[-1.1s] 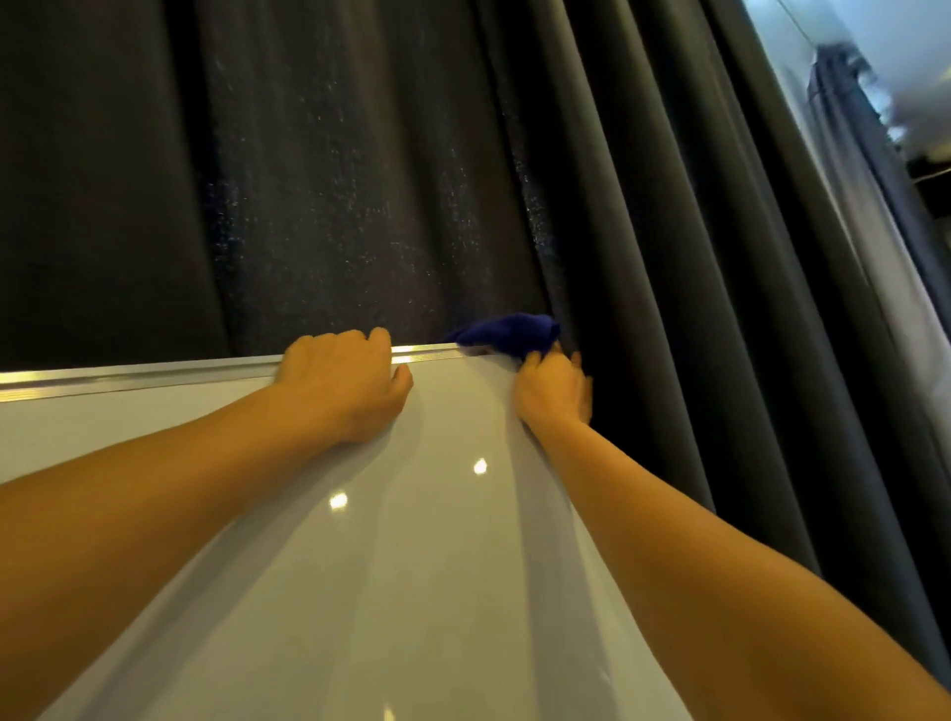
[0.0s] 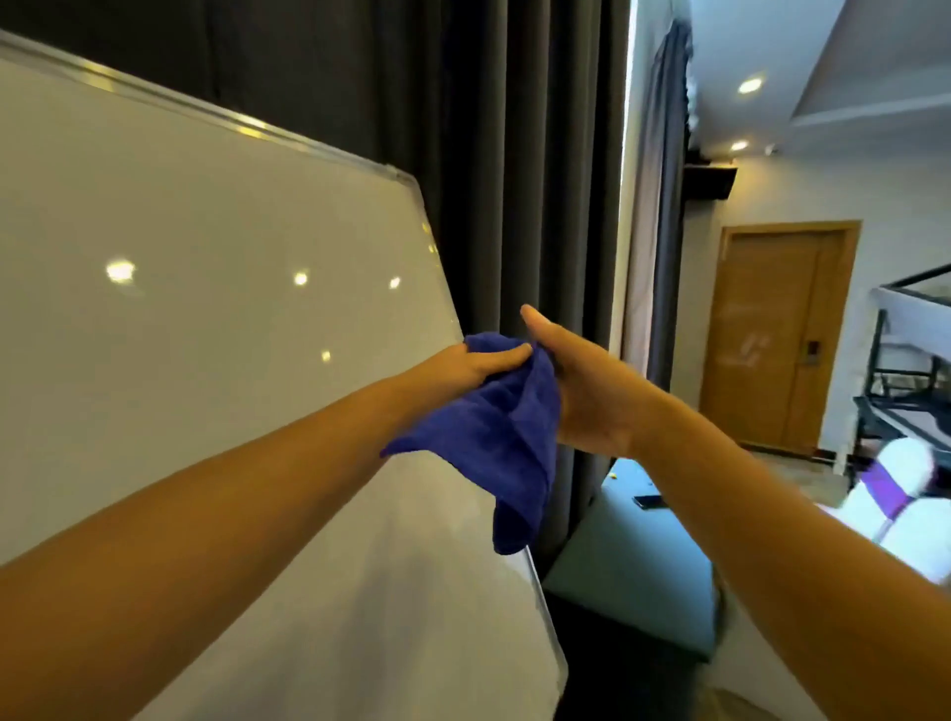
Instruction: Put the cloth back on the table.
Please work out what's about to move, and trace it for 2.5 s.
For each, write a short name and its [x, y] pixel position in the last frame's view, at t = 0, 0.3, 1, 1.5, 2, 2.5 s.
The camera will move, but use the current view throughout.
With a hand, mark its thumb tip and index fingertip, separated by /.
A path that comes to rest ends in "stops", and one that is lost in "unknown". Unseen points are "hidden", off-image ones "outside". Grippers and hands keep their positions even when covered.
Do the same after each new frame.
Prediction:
blue cloth: [498, 431] [618, 632] [807, 707] [703, 619] [675, 612] [674, 612]
left hand: [526, 349]/[533, 365] [612, 579]/[608, 554] [767, 674]/[771, 653] [673, 586]/[675, 588] [643, 602]/[642, 603] [626, 585]/[612, 588]
right hand: [518, 323]/[488, 342] [604, 589]/[584, 565] [815, 673]/[809, 664] [703, 595]/[695, 589] [678, 590]/[668, 583] [646, 572]/[637, 575]

